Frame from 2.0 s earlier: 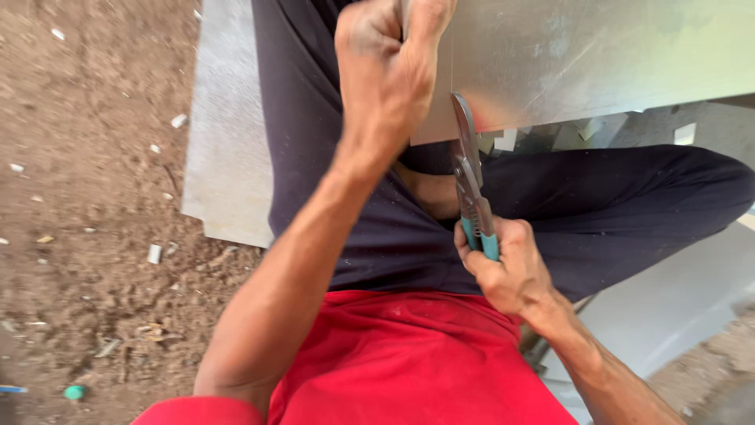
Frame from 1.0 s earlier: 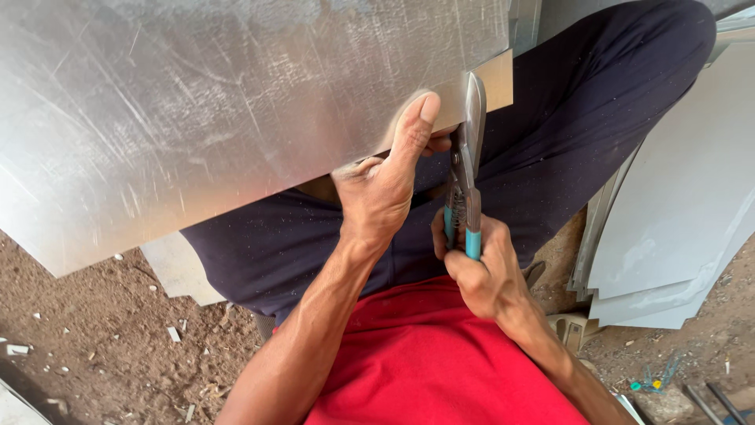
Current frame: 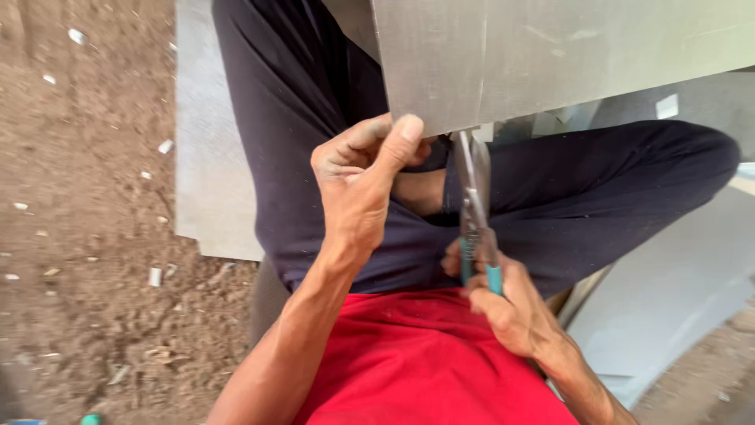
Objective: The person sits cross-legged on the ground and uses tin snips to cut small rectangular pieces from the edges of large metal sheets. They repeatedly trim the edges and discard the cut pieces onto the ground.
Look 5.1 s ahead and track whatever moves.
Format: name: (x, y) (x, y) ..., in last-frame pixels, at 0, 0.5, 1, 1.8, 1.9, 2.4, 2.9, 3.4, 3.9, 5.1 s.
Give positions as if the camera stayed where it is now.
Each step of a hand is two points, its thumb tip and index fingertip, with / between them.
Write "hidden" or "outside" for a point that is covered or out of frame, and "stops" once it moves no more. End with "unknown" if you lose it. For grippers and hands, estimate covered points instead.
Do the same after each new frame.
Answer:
tin snips with teal handles: (474, 210) (455, 185) (466, 191) (541, 209) (536, 210) (515, 215) (500, 200) (363, 229) (416, 208) (439, 187)
large galvanized metal sheet: (543, 53) (522, 64) (528, 65) (390, 56) (387, 60) (325, 11) outside outside (3, 136) (3, 136)
large galvanized metal sheet: hidden hidden hidden hidden hidden hidden hidden outside outside (524, 18)
left hand: (389, 132)/(393, 126) (405, 135)/(407, 130) outside/(403, 57) (551, 147)/(547, 137) (551, 150)/(546, 140) (554, 120)/(546, 115) (379, 153)/(328, 99) outside (187, 42)/outside (378, 130)/(385, 119)
right hand: (480, 293)/(455, 260) (460, 277)/(435, 233) (485, 273)/(465, 263) (508, 284)/(497, 238) (507, 284)/(493, 249) (517, 275)/(513, 266) (479, 273)/(463, 256) (397, 291)/(382, 281) (431, 277)/(414, 266) (441, 281)/(412, 223)

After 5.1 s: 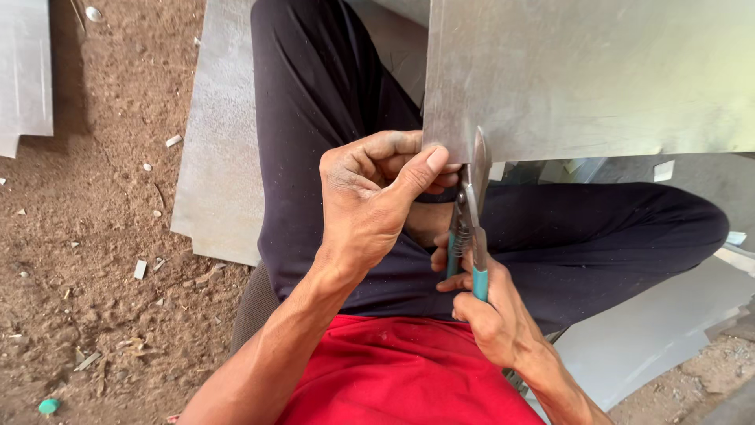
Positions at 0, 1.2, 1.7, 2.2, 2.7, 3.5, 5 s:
tin snips with teal handles: (471, 213) (528, 249) (535, 245) (496, 238) (470, 232) (477, 232) (521, 235)
large galvanized metal sheet: (584, 73) (419, 92) (432, 99) (384, 64) (574, 113) (577, 122) (406, 49)
left hand: (436, 153)/(441, 143) (546, 191)/(541, 184) (551, 202)/(546, 192) (456, 157)/(437, 148) (441, 164)/(441, 156) (460, 60)/(452, 92) (429, 149)/(461, 142)
right hand: (462, 303)/(438, 242) (498, 324)/(483, 273) (509, 303)/(497, 294) (494, 302)/(487, 297) (463, 322)/(437, 270) (486, 304)/(474, 291) (504, 300)/(499, 296)

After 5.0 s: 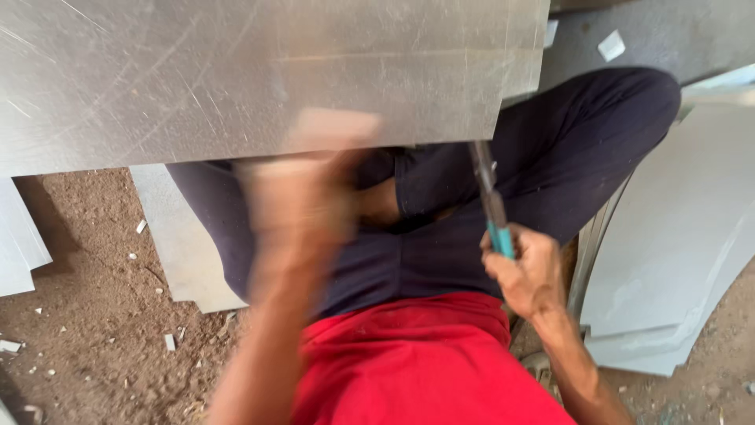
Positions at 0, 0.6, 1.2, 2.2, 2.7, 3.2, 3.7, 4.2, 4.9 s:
tin snips with teal handles: (490, 189) (395, 211) (374, 194) (462, 190) (466, 185) (459, 193) (402, 203) (393, 185) (505, 194)
large galvanized metal sheet: (271, 73) (422, 38) (415, 50) (258, 110) (264, 103) (249, 90) (453, 51) (444, 58) (281, 84)
left hand: (327, 155)/(351, 135) (259, 165)/(271, 152) (253, 130)/(267, 136) (433, 135)/(434, 123) (432, 120)/(429, 108) (237, 145)/(245, 124) (309, 163)/(314, 150) (313, 166)/(313, 159) (468, 109)/(470, 101)
right hand: (494, 261)/(491, 259) (415, 294)/(384, 255) (389, 272)/(384, 270) (447, 274)/(431, 224) (453, 244)/(446, 238) (479, 260)/(473, 258) (418, 284)/(393, 246) (407, 264)/(402, 258) (482, 267)/(460, 220)

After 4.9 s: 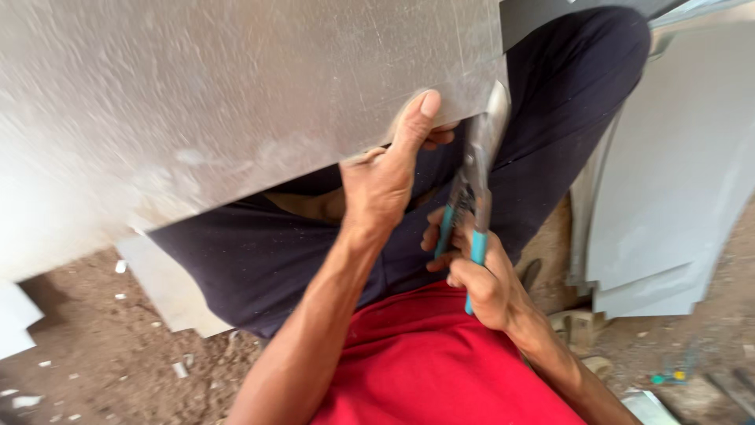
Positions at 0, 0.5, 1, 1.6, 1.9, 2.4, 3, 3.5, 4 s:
tin snips with teal handles: (474, 189) (467, 170) (464, 196) (294, 233) (177, 334) (317, 228) (307, 221) (293, 199) (322, 194)
large galvanized metal sheet: (230, 100) (243, 109) (191, 109) (157, 110) outside outside stops
large galvanized metal sheet: hidden hidden hidden outside outside outside (208, 39) (226, 65) (238, 79)
left hand: (422, 110)/(425, 100) (445, 116)/(440, 100) (428, 104)/(408, 92) outside/(16, 340) outside (83, 115)/outside (142, 196)/(161, 178) (158, 191)/(174, 173) (53, 74)/(119, 141)
right hand: (459, 266)/(433, 219) (459, 251)/(443, 226) (479, 248)/(470, 243) (346, 308)/(326, 302) (258, 371)/(257, 364) (354, 285)/(347, 275) (342, 305)/(315, 265) (321, 281)/(297, 242) (350, 267)/(350, 263)

